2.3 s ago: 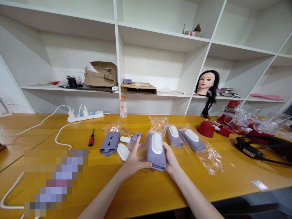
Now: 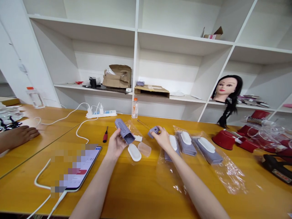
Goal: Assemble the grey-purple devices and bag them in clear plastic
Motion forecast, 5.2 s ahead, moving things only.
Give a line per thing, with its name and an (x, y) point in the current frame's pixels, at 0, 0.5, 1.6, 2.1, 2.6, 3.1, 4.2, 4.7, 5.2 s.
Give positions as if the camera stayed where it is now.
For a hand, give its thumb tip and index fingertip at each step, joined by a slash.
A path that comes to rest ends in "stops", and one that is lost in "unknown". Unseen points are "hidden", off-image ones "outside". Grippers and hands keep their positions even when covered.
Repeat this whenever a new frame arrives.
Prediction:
grey-purple device housing: (125, 131) (120, 134) (134, 139) (133, 139) (136, 140) (135, 139) (137, 141) (138, 143) (137, 141)
grey-purple end cap: (154, 131) (161, 151) (151, 152) (152, 152) (152, 153) (152, 153) (153, 156) (152, 155) (150, 150)
left hand: (121, 129)/(126, 128) (116, 129)/(120, 125) (135, 143)/(140, 133) (134, 141)/(139, 132) (135, 143)/(140, 134) (137, 145)/(142, 134) (138, 149)/(145, 135) (141, 152)/(148, 139) (136, 139)/(142, 136)
right hand: (152, 132)/(155, 127) (161, 156)/(161, 140) (149, 159)/(154, 142) (149, 159)/(156, 141) (149, 161)/(155, 143) (154, 149)/(152, 140) (156, 155)/(157, 145) (153, 155)/(157, 144) (144, 161)/(154, 141)

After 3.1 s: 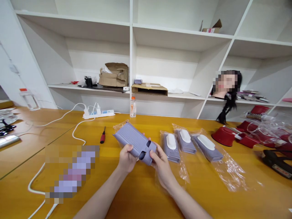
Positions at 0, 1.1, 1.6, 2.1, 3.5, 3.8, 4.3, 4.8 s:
grey-purple device housing: (132, 140) (134, 141) (136, 144) (134, 141) (144, 143) stops
grey-purple end cap: (150, 153) (151, 157) (150, 156) (147, 151) (149, 159) stops
left hand: (134, 145)/(139, 133) (135, 150)/(142, 134) (138, 153)/(145, 139) (133, 140)/(140, 136) (146, 147)/(144, 144) (145, 148)/(144, 143) (144, 144)/(144, 141) (144, 143)/(143, 142)
right hand: (152, 149)/(150, 140) (154, 156)/(156, 145) (151, 156)/(155, 143) (142, 162)/(152, 141) (145, 161)/(146, 154) (146, 161)/(146, 154) (145, 166)/(145, 151) (144, 167)/(144, 159)

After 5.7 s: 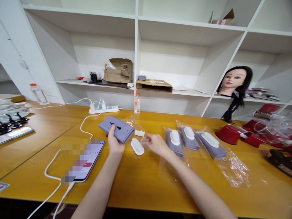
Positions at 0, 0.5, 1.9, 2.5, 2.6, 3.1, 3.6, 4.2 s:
grey-purple device housing: (116, 129) (122, 129) (145, 139) (148, 144) (149, 144) (147, 133) (150, 137) (148, 139)
grey-purple end cap: (128, 135) (133, 136) (147, 156) (151, 160) (151, 160) hidden hidden hidden
white oval panel: (137, 146) (136, 147) (155, 135) (155, 136) (155, 136) (156, 129) (161, 132) (160, 131)
left hand: (115, 125)/(115, 123) (121, 126)/(122, 124) (141, 133)/(147, 131) (146, 136)/(149, 132) (146, 136)/(149, 132) (151, 143)/(139, 124) (154, 150)/(143, 128) (151, 146)/(140, 127)
right hand: (147, 142)/(147, 139) (140, 143)/(141, 140) (149, 137)/(151, 135) (153, 134)/(154, 136) (153, 133)/(154, 135) (155, 134)/(153, 126) (162, 136)/(155, 130) (161, 145)/(153, 135)

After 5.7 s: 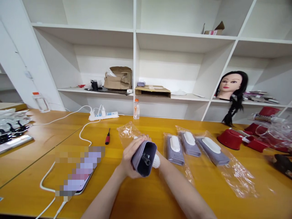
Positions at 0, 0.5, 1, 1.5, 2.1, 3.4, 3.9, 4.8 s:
grey-purple device housing: (144, 158) (142, 150) (145, 159) (146, 159) (145, 160) (136, 145) (138, 151) (142, 159)
grey-purple end cap: hidden hidden (136, 174) (136, 172) (135, 173) (136, 160) (135, 168) (135, 176)
white oval panel: (156, 161) (149, 157) (147, 166) (148, 165) (147, 166) (134, 141) (140, 148) (144, 157)
small white roller head: (138, 137) (148, 125) (156, 140) (156, 142) (154, 143) (135, 125) (142, 130) (149, 136)
translucent plastic cap: hidden hidden hidden hidden hidden (148, 151) (157, 130) (150, 136)
left hand: (148, 174)/(143, 140) (142, 161)/(143, 146) (140, 154)/(144, 150) (144, 155)/(146, 155) (144, 155)/(148, 156) (129, 135)/(141, 135) (135, 137)/(146, 140) (142, 145)/(147, 148)

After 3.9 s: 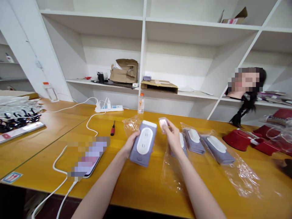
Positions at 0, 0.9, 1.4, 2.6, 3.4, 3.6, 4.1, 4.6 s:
grey-purple device housing: (143, 144) (146, 152) (129, 130) (138, 132) (140, 148) (141, 147) (145, 141) (154, 145)
grey-purple end cap: (140, 159) (140, 167) (132, 142) (138, 145) (133, 159) (135, 157) (142, 154) (151, 161)
white oval panel: (145, 141) (149, 151) (126, 126) (137, 128) (145, 146) (146, 143) (148, 138) (156, 141)
small white roller head: (149, 124) (156, 131) (126, 115) (138, 116) (153, 132) (152, 130) (149, 122) (155, 124)
translucent plastic cap: (163, 125) (157, 130) (124, 114) (137, 115) (152, 131) (152, 129) (150, 121) (157, 123)
clear plastic bag: (132, 125) (132, 125) (132, 125) (150, 130) (160, 118) (161, 116) (156, 111) (155, 111)
left hand: (140, 131)/(151, 134) (147, 139)/(152, 142) (122, 123)/(134, 121) (134, 127)/(140, 126) (144, 142)/(145, 134) (145, 139)/(145, 135) (145, 134)/(147, 131) (152, 143)/(155, 135)
right hand: (161, 126)/(161, 120) (160, 133)/(153, 126) (157, 134)/(154, 131) (153, 144)/(152, 145) (157, 136)/(155, 138) (155, 137)/(154, 139) (155, 137)/(152, 135) (172, 126)/(175, 121)

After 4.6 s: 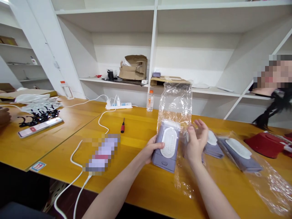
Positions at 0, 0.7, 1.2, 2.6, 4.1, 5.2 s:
grey-purple device housing: (167, 146) (175, 141) (161, 130) (159, 135) (151, 132) (145, 127)
grey-purple end cap: (164, 163) (173, 154) (161, 140) (159, 143) (153, 140) (150, 136)
white oval panel: (169, 142) (178, 136) (162, 123) (159, 130) (151, 125) (144, 121)
small white roller head: (172, 125) (178, 122) hidden hidden hidden hidden
translucent plastic cap: (172, 123) (178, 121) hidden hidden hidden hidden
clear plastic bag: (176, 111) (182, 117) (163, 133) (159, 138) (155, 151) (152, 139)
left hand: (165, 144)/(167, 135) (173, 159)/(161, 127) (161, 138)/(150, 121) (152, 133)/(153, 134) (147, 127)/(152, 127) (139, 124)/(148, 122)
right hand: (189, 127)/(192, 121) (183, 126)/(177, 128) (162, 137)/(158, 138) (163, 138)/(163, 140) (159, 143)/(155, 134) (156, 151)/(153, 147)

